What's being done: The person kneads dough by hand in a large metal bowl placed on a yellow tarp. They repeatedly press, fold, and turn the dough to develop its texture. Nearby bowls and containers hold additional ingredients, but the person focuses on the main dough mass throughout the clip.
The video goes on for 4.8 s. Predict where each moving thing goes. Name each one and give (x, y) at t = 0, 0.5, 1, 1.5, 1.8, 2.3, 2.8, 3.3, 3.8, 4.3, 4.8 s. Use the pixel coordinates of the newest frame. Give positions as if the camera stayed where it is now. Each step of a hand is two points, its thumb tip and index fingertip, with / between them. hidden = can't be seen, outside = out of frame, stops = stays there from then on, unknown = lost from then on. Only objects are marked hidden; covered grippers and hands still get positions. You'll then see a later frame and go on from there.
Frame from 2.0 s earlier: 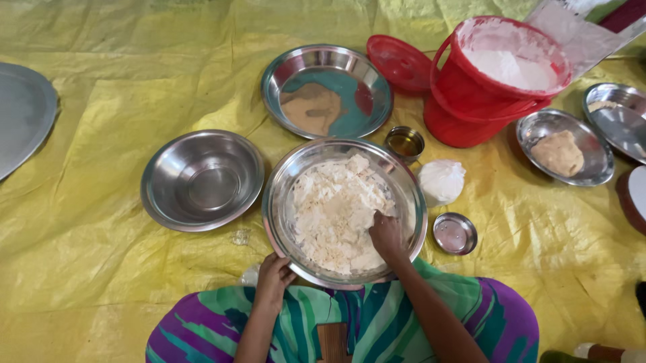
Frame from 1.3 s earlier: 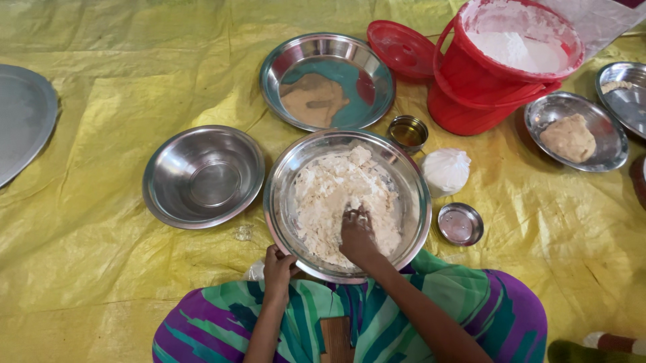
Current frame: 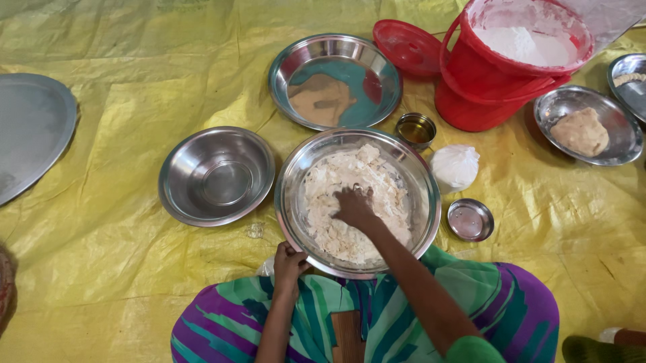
right hand: (332, 219)/(335, 194) (363, 199)/(372, 173) (349, 238)/(347, 212) (343, 201)/(351, 181) (322, 247)/(323, 214) (358, 236)/(354, 196) (368, 215)/(384, 183) (377, 207)/(397, 175) (388, 193)/(395, 187) (360, 206)/(384, 177) (359, 205)/(368, 180)

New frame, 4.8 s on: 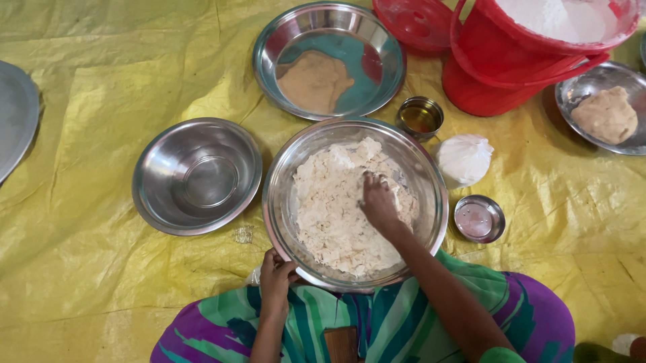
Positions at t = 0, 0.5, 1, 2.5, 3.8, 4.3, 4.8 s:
left hand: (293, 262)/(286, 248) (295, 262)/(288, 249) (293, 263)/(286, 249) (250, 218)/(248, 209) (270, 212)/(264, 205) stops
right hand: (360, 203)/(370, 174) (368, 201)/(377, 176) (342, 215)/(358, 173) (372, 197)/(377, 184) (287, 210)/(287, 191) (342, 267)/(324, 259) (376, 223)/(366, 198)

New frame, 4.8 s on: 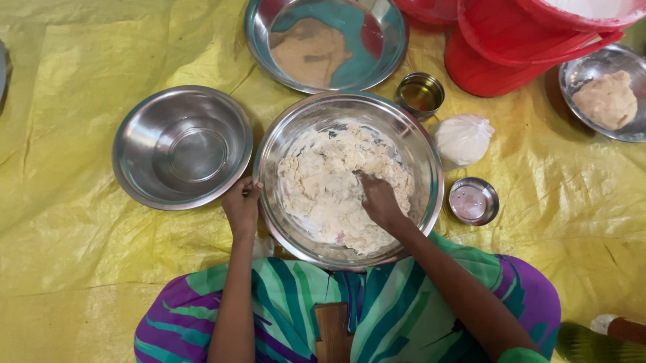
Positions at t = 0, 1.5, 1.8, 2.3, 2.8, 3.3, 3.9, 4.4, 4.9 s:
right hand: (368, 199)/(360, 174) (388, 176)/(389, 154) (383, 172)/(395, 149) (374, 182)/(391, 151) (382, 177)/(381, 157) (369, 179)/(380, 163) (383, 186)/(377, 155) (368, 176)/(373, 158) (334, 197)/(345, 157)

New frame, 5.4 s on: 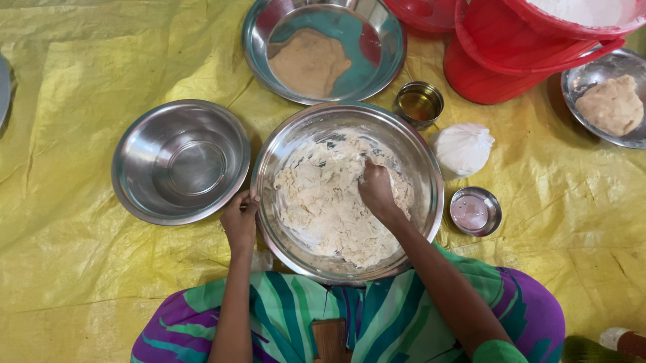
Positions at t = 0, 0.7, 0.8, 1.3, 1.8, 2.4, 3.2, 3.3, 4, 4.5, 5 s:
crumbly flour dough: (343, 199) (345, 196) (344, 199) (341, 200) (346, 203) (356, 198) (351, 195) stops
right hand: (369, 181)/(367, 158) (350, 211)/(338, 187) (352, 194)/(340, 181) (378, 177)/(384, 154) (338, 143)/(340, 132) (316, 244)/(298, 222) (360, 204)/(384, 159) (364, 198)/(384, 162) (375, 193)/(383, 159) (384, 179)/(398, 166) (369, 190)/(387, 151)

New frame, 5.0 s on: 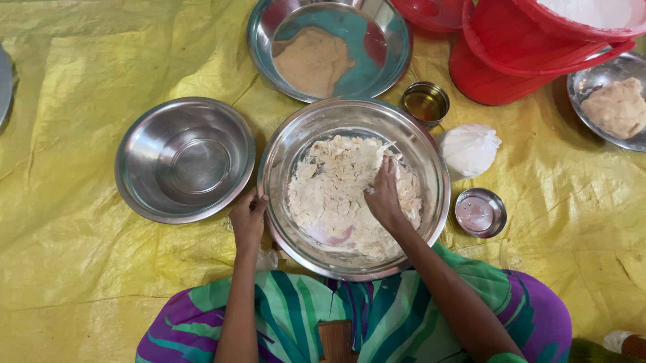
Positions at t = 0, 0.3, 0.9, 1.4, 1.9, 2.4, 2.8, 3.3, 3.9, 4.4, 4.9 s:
right hand: (371, 190)/(389, 151) (385, 191)/(384, 158) (379, 184)/(380, 165) (332, 166)/(348, 130) (333, 166)/(334, 141) (342, 170)/(337, 153) (381, 223)/(341, 207) (375, 201)/(370, 187) (371, 178)/(372, 154) (396, 229)/(413, 182) (389, 229)/(402, 189)

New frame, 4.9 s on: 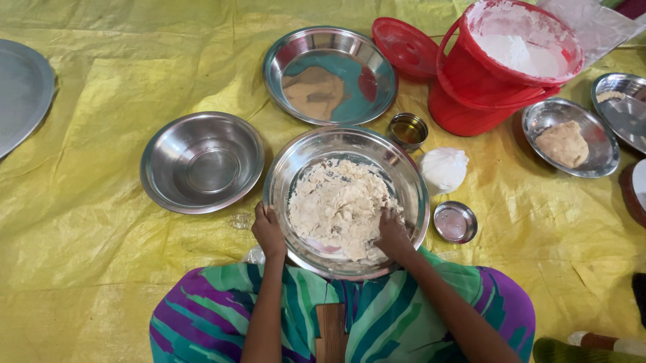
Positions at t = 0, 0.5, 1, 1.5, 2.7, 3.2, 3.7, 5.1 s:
right hand: (375, 244)/(387, 209) (384, 208)/(393, 196) (365, 212)/(378, 189) (375, 205)/(371, 193) (376, 243)/(380, 223) (367, 222)/(384, 211) (336, 234)/(350, 199) (366, 192)/(372, 178)

